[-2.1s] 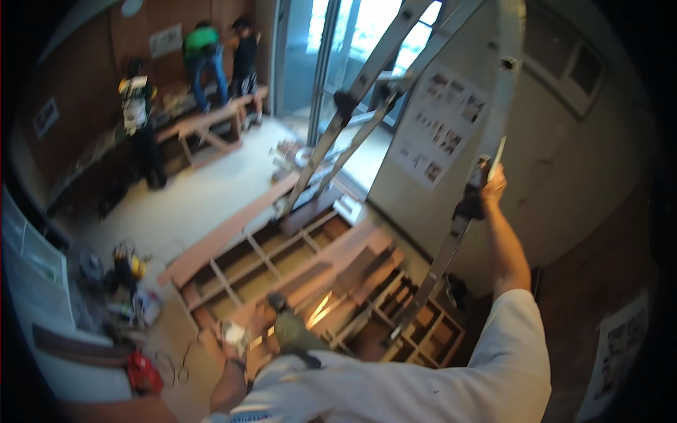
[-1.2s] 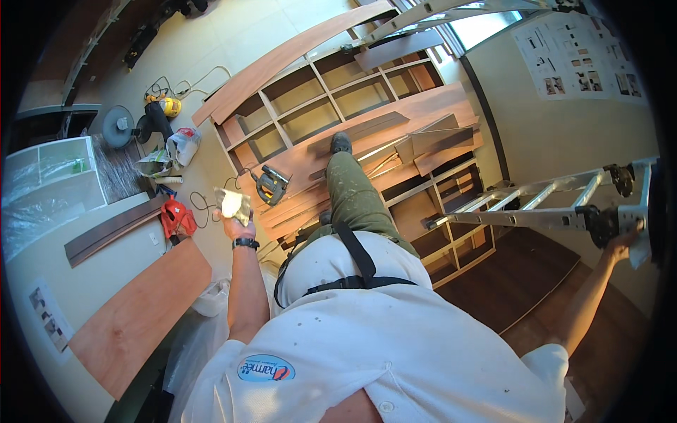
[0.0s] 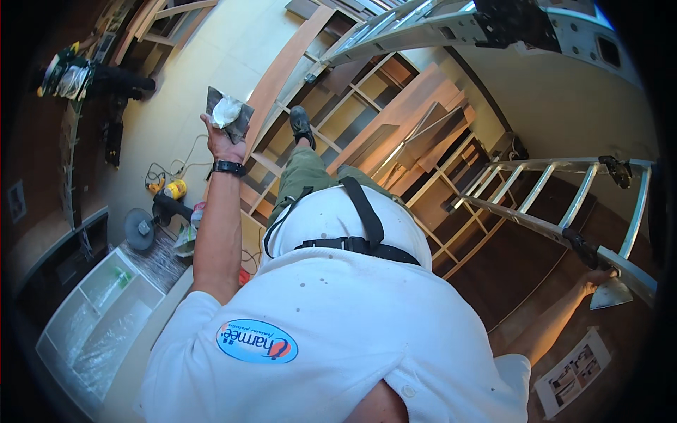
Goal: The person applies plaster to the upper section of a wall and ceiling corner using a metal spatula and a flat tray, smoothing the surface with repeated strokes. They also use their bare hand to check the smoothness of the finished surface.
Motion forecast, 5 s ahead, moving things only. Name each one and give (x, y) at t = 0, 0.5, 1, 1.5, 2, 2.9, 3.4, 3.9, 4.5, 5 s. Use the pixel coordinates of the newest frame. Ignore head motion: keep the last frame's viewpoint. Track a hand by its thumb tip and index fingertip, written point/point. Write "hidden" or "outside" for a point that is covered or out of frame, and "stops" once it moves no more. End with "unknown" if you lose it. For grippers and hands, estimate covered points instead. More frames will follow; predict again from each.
metal putty knife with handle: (610, 292) (600, 317) (407, 92) (306, 14) outside outside outside outside outside outside
flat rectangular metal scraper: (228, 114) (190, 92) (225, 32) outside outside outside outside outside outside outside
left hand: (197, 117)/(220, 106) (164, 92)/(186, 84) (199, 37)/(220, 32) outside outside outside outside outside outside (204, 3)/outside
right hand: (617, 267)/(615, 256) (603, 283)/(603, 286) (389, 110)/(397, 110) (295, 11)/(296, 8) outside outside outside outside outside outside

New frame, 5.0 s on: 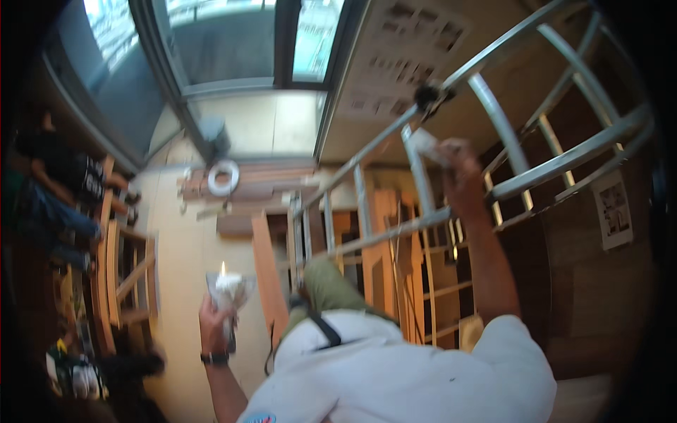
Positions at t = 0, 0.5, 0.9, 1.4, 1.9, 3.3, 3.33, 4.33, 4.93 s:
metal putty knife with handle: (230, 294) (257, 216) (290, 141) (336, 62) (364, 16) outside outside hidden hidden
flat rectangular metal scraper: (431, 147) (442, 135) (448, 124) hidden hidden hidden hidden hidden hidden
left hand: (230, 309)/(225, 293) (262, 248)/(249, 213) (264, 219)/(253, 182) (337, 86)/(329, 57) (356, 42)/(365, 24) outside outside unknown
right hand: (446, 166)/(433, 145) (442, 149)/(441, 130) (454, 143)/(457, 122) unknown

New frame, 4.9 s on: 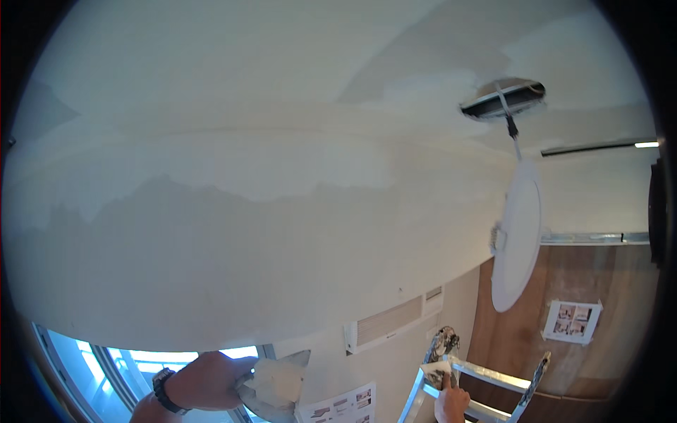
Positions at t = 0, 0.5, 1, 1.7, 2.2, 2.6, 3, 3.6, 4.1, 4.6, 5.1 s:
metal putty knife with handle: (274, 385) (224, 353) (216, 352) (200, 355) stops
flat rectangular metal scraper: (438, 373) (440, 377) (430, 337) (386, 200) (361, 160) (359, 158) (362, 157) (381, 166) (378, 158) (377, 158) (393, 188)
left hand: (250, 395)/(263, 367) (205, 363)/(220, 336) (210, 369)/(220, 331) (212, 377)/(215, 333) (209, 373)/(211, 330) (218, 378)/(212, 332) (212, 378)/(213, 330) (212, 375)/(213, 326) (215, 373)/(214, 326) (213, 372)/(212, 329) (215, 372)/(212, 336)
right hand: (442, 394)/(448, 374) (445, 391)/(450, 389) (463, 361)/(468, 355) (398, 228)/(384, 207) (372, 183)/(353, 159) (367, 183)/(350, 160) (373, 180)/(352, 158) (388, 191)/(370, 167) (391, 182)/(370, 155) (389, 181)/(372, 157) (414, 205)/(397, 184)

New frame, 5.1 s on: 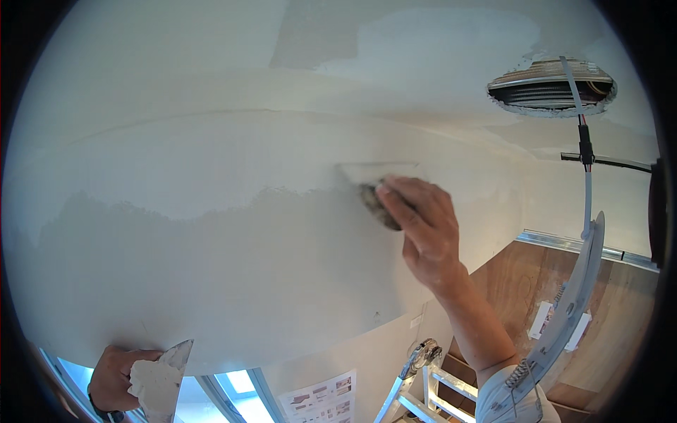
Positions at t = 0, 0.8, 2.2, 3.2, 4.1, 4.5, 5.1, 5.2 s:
metal putty knife with handle: (160, 383) (161, 381) (174, 376) (185, 371) (182, 374) (187, 369) (183, 367) (180, 365)
flat rectangular metal scraper: (380, 189) (416, 149) (248, 146) (150, 159) (140, 215) (118, 161) (93, 169) (95, 192)
left hand: (175, 398)/(168, 362) (172, 392)/(167, 357) (173, 389)/(174, 357) stops
right hand: (407, 212)/(385, 187) (436, 180)/(417, 151) (269, 179)/(229, 153) (162, 190)/(119, 170) (156, 244)/(112, 224) (121, 195)/(92, 173) (111, 186)/(97, 175) (113, 213)/(100, 199)

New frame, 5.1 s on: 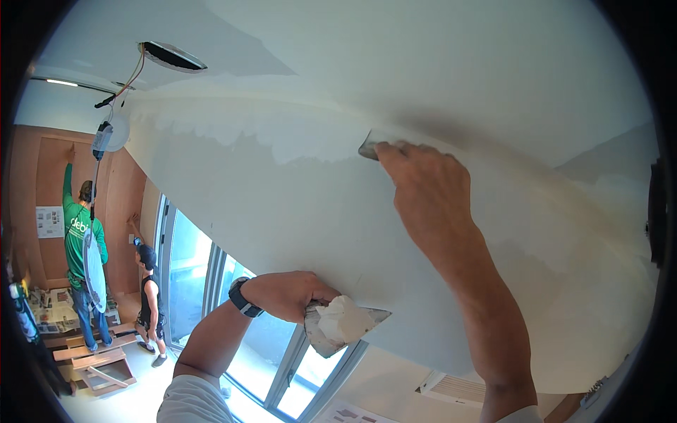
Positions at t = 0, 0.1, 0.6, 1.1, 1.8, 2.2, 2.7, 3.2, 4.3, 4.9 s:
metal putty knife with handle: (340, 324) (338, 321) (339, 322) (338, 327) (253, 366) (259, 365) (283, 377) (296, 377) (343, 381) (344, 374)
flat rectangular metal scraper: (386, 149) (382, 166) (379, 149) (378, 138) (387, 266) (367, 335) (337, 397) (370, 417) (362, 418) (341, 407)
left hand: (316, 328)/(342, 313) (315, 328)/(339, 313) (314, 327)/(339, 315) (314, 330)/(341, 316) (241, 372)/(247, 348) (260, 384)/(240, 356) (276, 392)/(256, 370) (295, 400)/(276, 375) (267, 200)/(254, 191) (319, 165)/(299, 121)
right hand: (398, 171)/(388, 155) (391, 190)/(383, 173) (360, 169)/(351, 141) (359, 160)/(352, 138) (397, 278)/(404, 267) (375, 361)/(380, 335) (335, 403)/(327, 387) (359, 394)/(347, 392) (359, 395)/(343, 400) (353, 387)/(341, 389)

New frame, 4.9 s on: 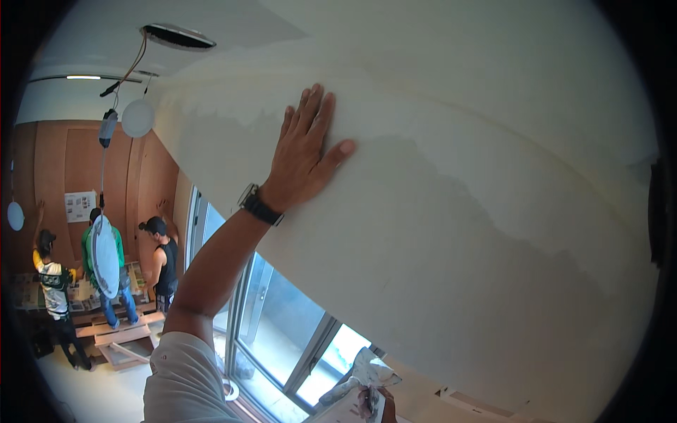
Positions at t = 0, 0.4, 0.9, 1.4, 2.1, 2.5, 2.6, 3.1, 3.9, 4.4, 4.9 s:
metal putty knife with handle: (366, 373) (370, 373) (355, 383) (384, 385) hidden hidden hidden (398, 378) (386, 382) (330, 393) (347, 381)
flat rectangular metal scraper: (358, 407) (370, 394) (368, 401) (387, 412) hidden hidden hidden (378, 404) (371, 403) (354, 410) (357, 411)
left hand: (350, 143)/(327, 93) (385, 163)/(362, 94) (353, 155)/(349, 97) (345, 196)/(332, 138) (334, 260)/(308, 212) (333, 245)/(303, 208) (340, 244)/(311, 204) (456, 325)/(457, 256) (309, 363)/(302, 352) (338, 393)/(340, 391) (326, 396)/(328, 389)
right hand: (373, 388)/(361, 389) (379, 381)/(374, 378) (380, 383)/(370, 383) (396, 392)/(383, 393) (396, 391)/(384, 389) (399, 380)/(388, 380) (398, 382)/(387, 382) (394, 387)/(382, 386) (381, 389)/(367, 393) (362, 386)/(345, 391) (354, 399)/(345, 399)

